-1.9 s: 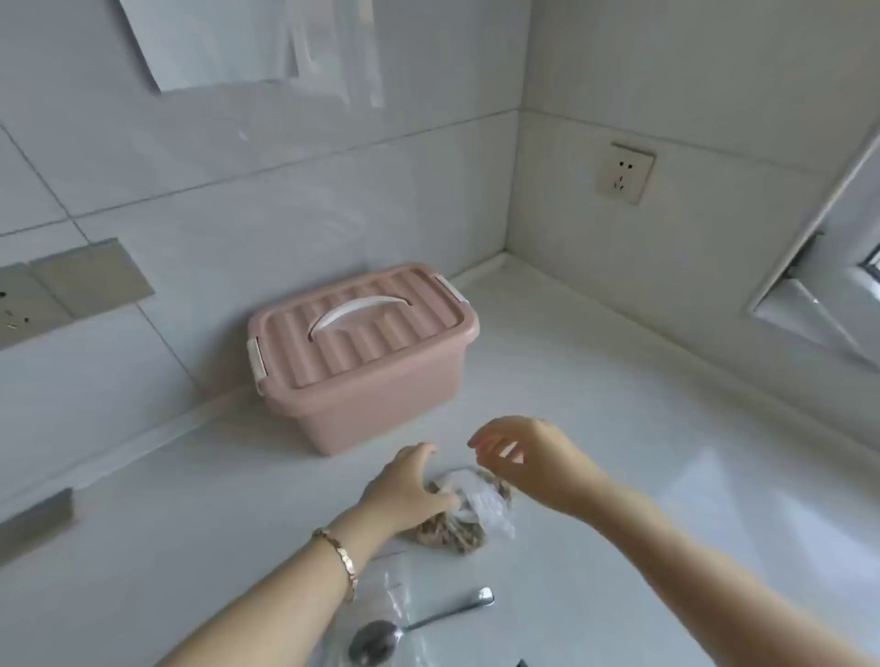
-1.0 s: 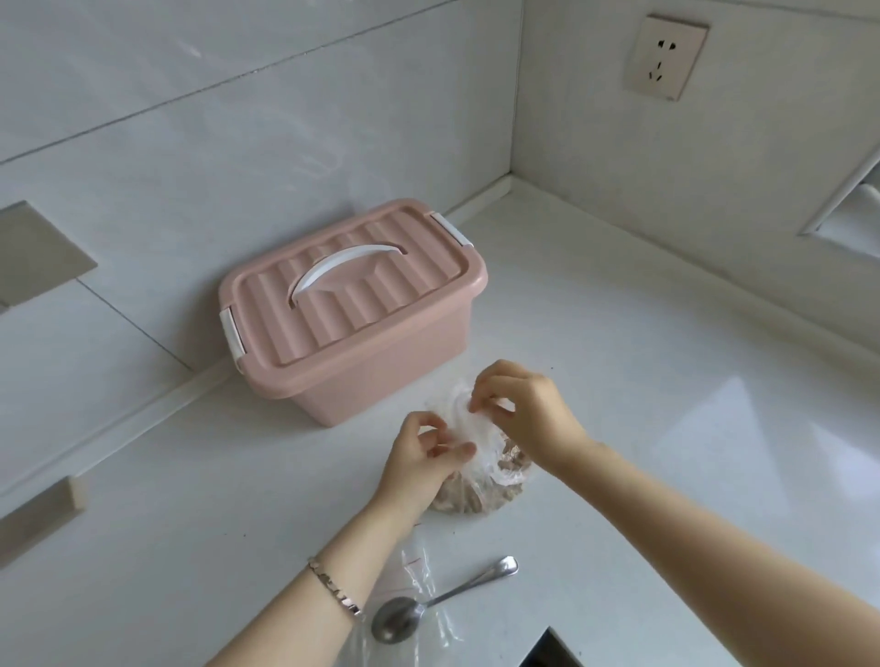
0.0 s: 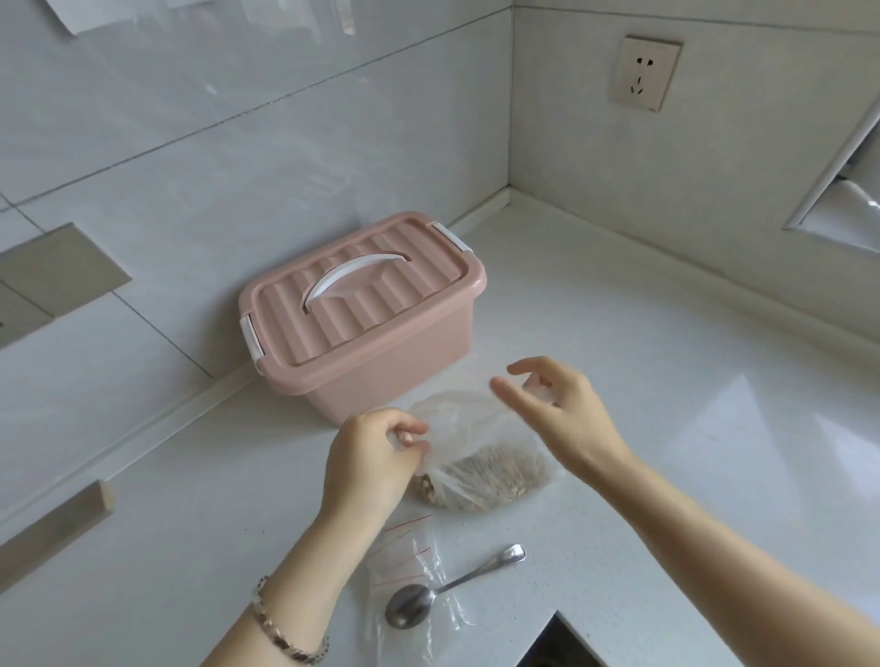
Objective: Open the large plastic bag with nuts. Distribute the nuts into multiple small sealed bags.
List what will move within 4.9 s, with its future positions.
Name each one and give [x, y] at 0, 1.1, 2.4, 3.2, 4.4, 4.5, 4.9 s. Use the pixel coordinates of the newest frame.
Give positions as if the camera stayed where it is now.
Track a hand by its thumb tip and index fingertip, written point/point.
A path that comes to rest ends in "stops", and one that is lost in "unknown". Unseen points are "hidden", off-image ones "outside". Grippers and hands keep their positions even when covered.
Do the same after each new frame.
small clear zip bag: hidden hidden hidden hidden [397, 601] [393, 596] [387, 493]
left hand: [428, 436]/[435, 430] [474, 434]/[462, 436] [426, 464]/[441, 437] [446, 504]/[447, 443] [382, 562]/[379, 557] [383, 550]/[379, 550] [390, 501]/[396, 500]
right hand: [494, 379]/[502, 370] [530, 430]/[484, 415] [519, 471]/[504, 438] [517, 504]/[508, 428] [396, 549]/[403, 557] [394, 546]/[400, 558] [397, 506]/[397, 498]

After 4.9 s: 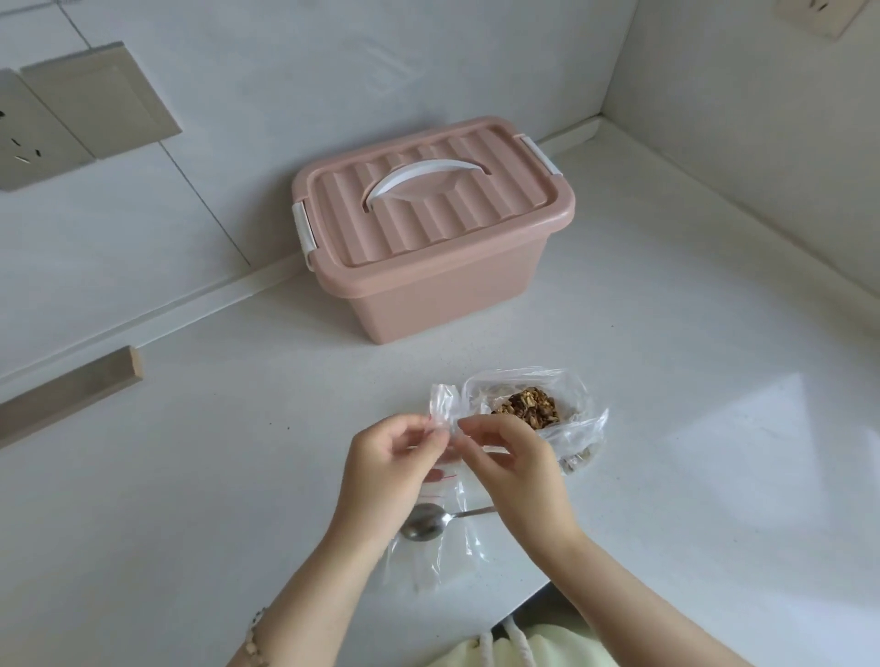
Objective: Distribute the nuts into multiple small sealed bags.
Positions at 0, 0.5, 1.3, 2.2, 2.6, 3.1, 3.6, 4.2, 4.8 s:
metal spoon: [452, 517] [452, 517] [452, 517] [452, 517] [452, 517] [452, 517] [452, 517] [452, 517] [536, 442]
small clear zip bag: [444, 419] [492, 474] [511, 466] [522, 504] [519, 499] [521, 456] [513, 465] [418, 492] [406, 456]
left hand: [445, 427]/[454, 428] [489, 452]/[502, 458] [519, 452]/[531, 459] [530, 483]/[530, 479] [509, 478]/[507, 508] [513, 461]/[506, 456] [552, 485]/[517, 431] [447, 493]/[432, 463] [438, 459]/[414, 410]
right hand: [452, 434]/[453, 426] [493, 460]/[485, 455] [509, 471]/[501, 453] [521, 490]/[506, 483] [514, 488]/[513, 511] [533, 464]/[533, 478] [526, 453]/[536, 469] [512, 521]/[503, 486] [601, 463]/[580, 460]

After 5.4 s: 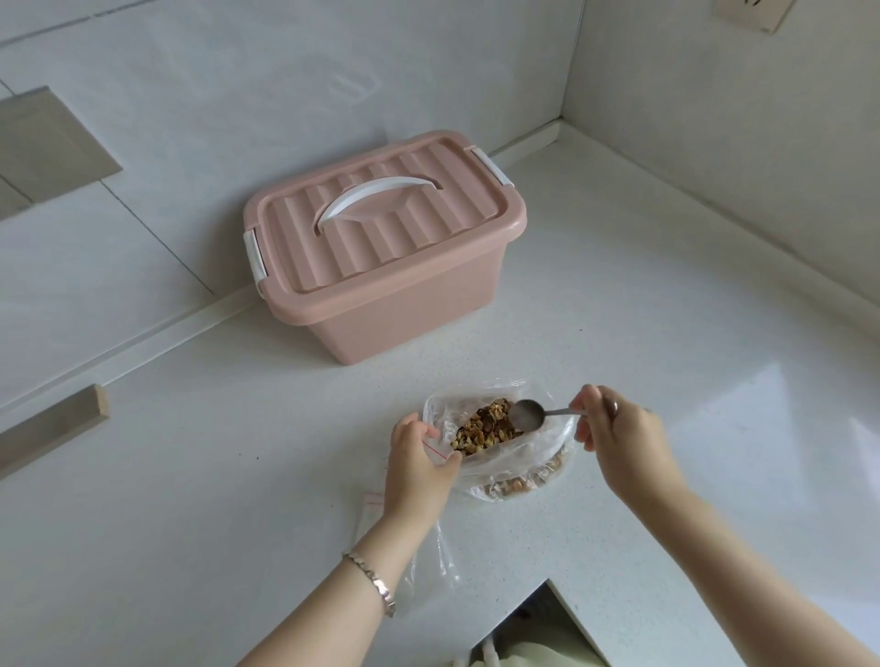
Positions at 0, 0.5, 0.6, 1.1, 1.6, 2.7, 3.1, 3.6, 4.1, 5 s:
large plastic bag of nuts: [499, 440] [503, 436] [504, 440] [503, 446] [503, 464] stops
metal spoon: [557, 413] [540, 438] [539, 449] [537, 472] [563, 464] [538, 482] [545, 483] [565, 459] [486, 490] [543, 474]
small clear zip bag: [437, 448] [457, 461] [455, 469] [445, 472] [419, 485] [420, 468] [447, 462] [454, 465] [457, 473] [452, 477]
left hand: [456, 450]/[440, 436] [471, 472]/[458, 460] [473, 482]/[459, 470] [467, 480]/[450, 465] [451, 492]/[418, 446] [431, 472]/[428, 462] [495, 481]/[458, 440] [486, 480]/[465, 435] [486, 476]/[468, 450] [478, 478]/[452, 459]
right hand: [586, 386]/[569, 415] [590, 430]/[565, 450] [585, 442]/[560, 462] [586, 461]/[557, 479] [628, 451]/[591, 470] [611, 449]/[571, 476] [610, 447]/[571, 476] [638, 401]/[599, 441] [511, 453]/[509, 480] [586, 455]/[562, 475]

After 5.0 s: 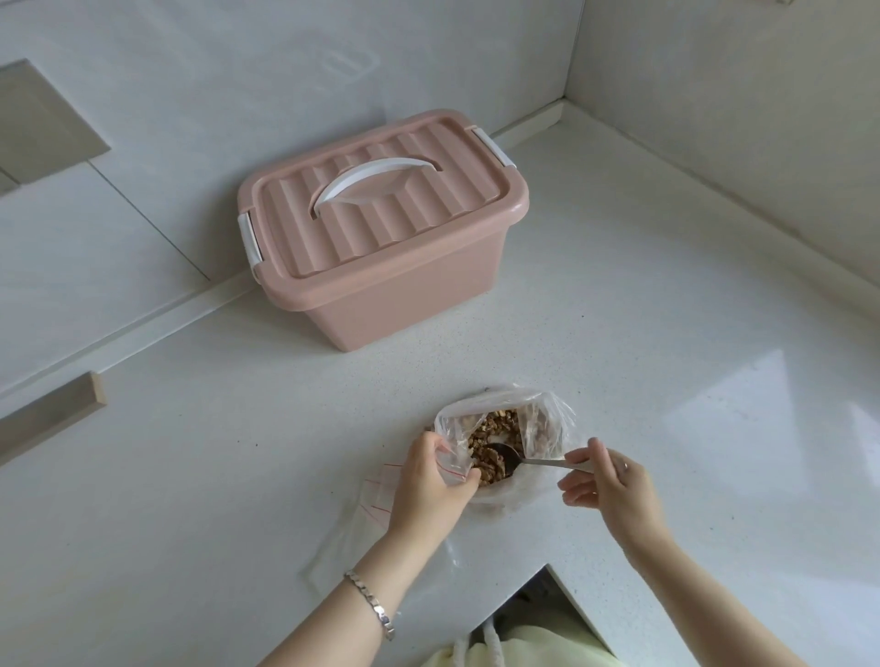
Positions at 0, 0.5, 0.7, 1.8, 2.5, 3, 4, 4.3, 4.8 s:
metal spoon: [546, 462] [567, 448] [562, 449] [574, 455] [541, 482] [585, 461] [579, 456] [548, 445] [538, 480]
small clear zip bag: [452, 465] [458, 459] [465, 450] [436, 445] [450, 467] [459, 453] [455, 454] [454, 466] [458, 467]
left hand: [478, 466]/[452, 446] [479, 458]/[452, 440] [490, 449]/[459, 434] [485, 434]/[446, 418] [479, 466]/[453, 457] [484, 458]/[456, 447] [481, 458]/[452, 444] [476, 466]/[451, 453] [480, 467]/[457, 455]
right hand: [588, 443]/[563, 462] [631, 434]/[591, 450] [631, 438]/[583, 453] [631, 464]/[594, 462] [583, 463]/[556, 484] [655, 453]/[609, 468] [631, 465]/[594, 464] [571, 459]/[556, 455] [579, 471]/[553, 485]

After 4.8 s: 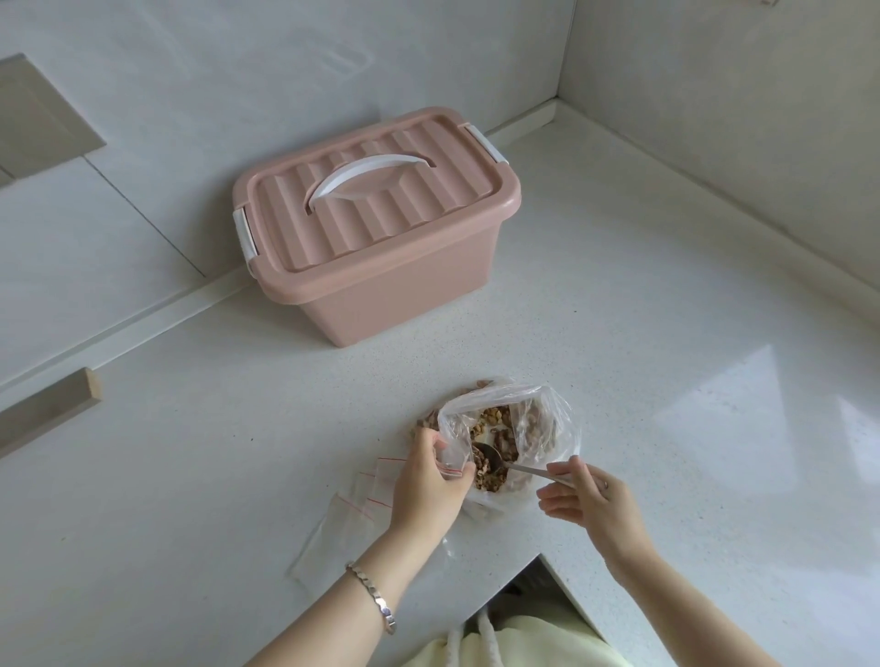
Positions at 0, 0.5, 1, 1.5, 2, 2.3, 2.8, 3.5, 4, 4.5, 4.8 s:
metal spoon: [531, 470] [562, 455] [537, 460] [525, 469] [561, 454] [539, 453] [534, 463] [567, 461] [515, 454] [541, 447] [543, 448]
small clear zip bag: [452, 458] [457, 446] [461, 450] [459, 461] [432, 449] [445, 459] [444, 459] [445, 459] [447, 457] [338, 420] [347, 411]
left hand: [474, 458]/[452, 447] [483, 451]/[457, 434] [490, 446]/[464, 434] [490, 467]/[463, 431] [462, 444]/[434, 436] [468, 456]/[441, 444] [462, 458]/[440, 449] [466, 458]/[444, 446] [470, 448]/[446, 439] [329, 417]/[320, 405] [364, 427]/[333, 393]
right hand: [571, 461]/[546, 475] [627, 452]/[585, 463] [613, 474]/[557, 461] [564, 470]/[529, 481] [608, 444]/[573, 453] [569, 454]/[550, 463] [563, 468]/[542, 472] [629, 453]/[591, 468] [575, 458]/[531, 443] [589, 447]/[560, 459] [591, 443]/[559, 456]

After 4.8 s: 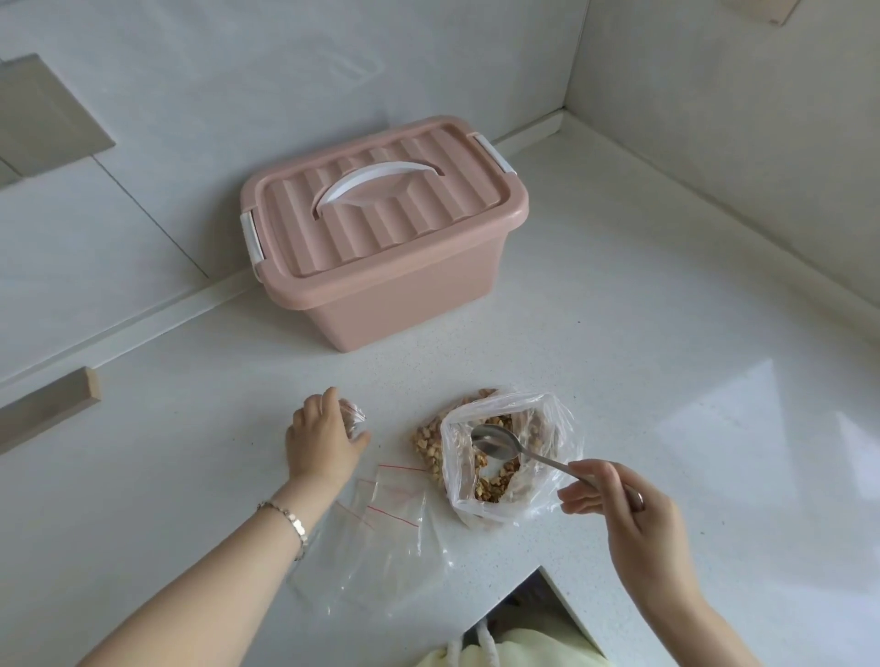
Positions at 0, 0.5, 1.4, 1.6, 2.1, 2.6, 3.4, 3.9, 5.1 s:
metal spoon: [547, 462] [538, 465] [548, 444] [554, 453] [553, 493] [553, 496] [561, 481] [574, 471] [562, 458]
small clear zip bag: [351, 419] [324, 444] stops
small clear zip bag: [330, 553] [341, 550] [438, 487] [460, 472] [498, 502] [494, 505] [511, 508] [504, 483] [501, 479]
left hand: [365, 434]/[335, 398] [340, 523]/[328, 495] [443, 451]/[435, 426] [469, 445]/[459, 413] [497, 456]/[501, 473] [494, 456]/[504, 465] [511, 463]/[519, 482] [485, 472]/[477, 505] [504, 468]/[496, 419]
right hand: [597, 459]/[564, 470] [583, 463]/[553, 475] [495, 423]/[480, 435] [482, 444]/[492, 458] [494, 473]/[487, 472] [494, 483]/[483, 468] [500, 471]/[502, 487] [519, 464]/[518, 476] [504, 449]/[521, 472]

